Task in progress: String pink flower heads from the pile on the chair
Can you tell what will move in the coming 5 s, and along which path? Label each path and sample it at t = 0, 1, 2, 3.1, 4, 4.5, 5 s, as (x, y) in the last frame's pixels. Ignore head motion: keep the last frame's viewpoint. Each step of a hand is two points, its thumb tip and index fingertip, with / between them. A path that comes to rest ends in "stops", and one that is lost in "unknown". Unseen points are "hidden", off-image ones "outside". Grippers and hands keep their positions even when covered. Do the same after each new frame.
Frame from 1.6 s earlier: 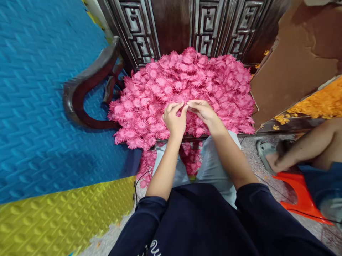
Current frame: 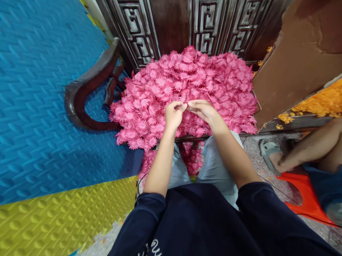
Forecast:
pink fabric flower stack: (186, 105) (185, 105) (189, 102) (187, 104) (188, 102) stops
left hand: (185, 105)/(186, 107) (183, 106)/(185, 104) (174, 104)/(175, 108) (185, 103)/(185, 103) (174, 104)/(175, 106) (163, 102)/(160, 95) (188, 101)/(189, 101)
right hand: (189, 105)/(188, 104) (187, 104)/(187, 102) (193, 98)/(193, 99) (188, 103)/(187, 103) (191, 100)/(192, 100) (195, 97)/(195, 98) (191, 101)/(191, 100)

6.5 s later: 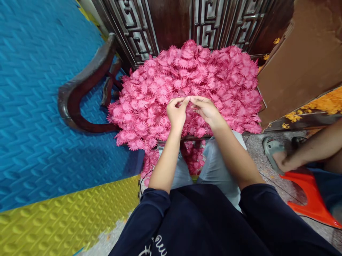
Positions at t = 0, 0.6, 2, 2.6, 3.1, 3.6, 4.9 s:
pink fabric flower stack: (190, 99) (189, 102) (191, 100) (186, 105) (188, 103) (191, 96) (203, 87)
left hand: (188, 97)/(188, 99) (186, 102)/(187, 106) (189, 100)/(190, 102) (181, 102)/(183, 104) (181, 103)/(184, 105) (158, 91)/(153, 90) (149, 90)/(151, 89)
right hand: (189, 99)/(189, 98) (189, 100)/(191, 102) (191, 99)/(191, 99) (190, 101)/(189, 102) (189, 99)/(190, 103) (198, 91)/(199, 96) (213, 84)/(209, 89)

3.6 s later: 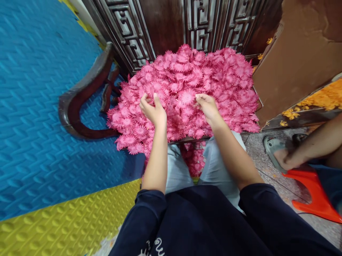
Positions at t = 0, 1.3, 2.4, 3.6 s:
pink fabric flower stack: (186, 98) (199, 89) (197, 94) (189, 97)
left hand: (154, 95)/(149, 94) (145, 94)/(147, 94) unknown
right hand: (193, 93)/(195, 98) (208, 86)/(205, 90) (200, 92)/(199, 94) (197, 99)/(197, 98)

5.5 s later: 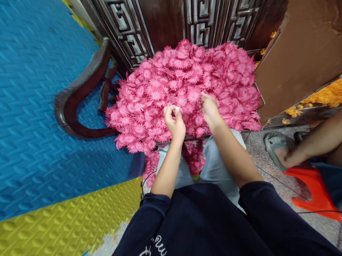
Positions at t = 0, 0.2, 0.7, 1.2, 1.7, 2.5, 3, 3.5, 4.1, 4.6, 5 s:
pink fabric flower stack: (194, 95) (197, 91) (180, 106) (181, 105) (180, 107) (182, 102) (181, 99) (182, 100) (187, 103) (180, 108) (181, 105)
left hand: (177, 105)/(179, 111) (168, 104)/(170, 107) (172, 107)/(175, 109) (179, 106)/(180, 106) (176, 107)/(178, 108) (180, 101)/(182, 103) (168, 100)/(170, 105) (177, 102)/(175, 102) (191, 107)/(189, 107) (175, 102)/(176, 109) (180, 106)/(177, 108)
right hand: (202, 90)/(200, 94) (204, 90)/(203, 93) (183, 106)/(184, 108) (180, 106)/(181, 108) (179, 108)/(181, 108) (181, 103)/(182, 104) (186, 98)/(187, 101) unknown

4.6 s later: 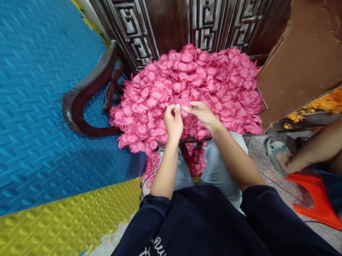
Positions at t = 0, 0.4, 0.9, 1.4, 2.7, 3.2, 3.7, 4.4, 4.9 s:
pink fabric flower stack: (184, 110) (185, 107) (184, 106) (186, 107) (183, 113) (182, 113) (183, 112) (182, 112) (199, 96)
left hand: (179, 104)/(180, 110) (184, 108)/(181, 109) (181, 107)/(179, 111) (184, 109)/(182, 108) (182, 113)/(181, 113) (181, 113)/(181, 114) (181, 113)/(182, 116) (173, 112)/(177, 115) (155, 113)/(158, 114)
right hand: (183, 109)/(188, 111) (182, 107)/(186, 112) (185, 106)/(186, 108) (186, 107)/(185, 108) (184, 115)/(183, 114) (183, 116)/(182, 112) (184, 113)/(184, 113) (183, 110)/(185, 111) (205, 89)/(204, 92)

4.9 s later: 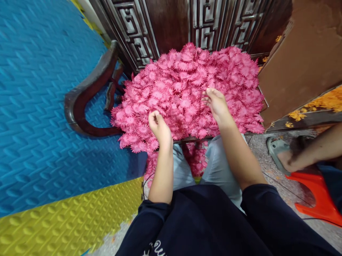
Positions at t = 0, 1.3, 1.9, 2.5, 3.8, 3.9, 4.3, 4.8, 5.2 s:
pink fabric flower stack: (200, 95) (181, 112) (182, 112) (185, 109) (186, 111) stops
left hand: (156, 112)/(159, 113) (178, 112)/(178, 114) (180, 111)/(180, 114) (183, 112)/(183, 113) (184, 114)/(185, 114) (184, 114)/(185, 114) (181, 114)/(183, 117) (182, 115)/(183, 117) (180, 112)/(180, 116)
right hand: (206, 88)/(205, 91) (181, 113)/(180, 113) (182, 113)/(182, 114) (185, 111)/(184, 111) (185, 112)/(185, 115) (185, 112)/(185, 115) (183, 113)/(185, 117) (183, 113)/(186, 117) (184, 111)/(187, 115)

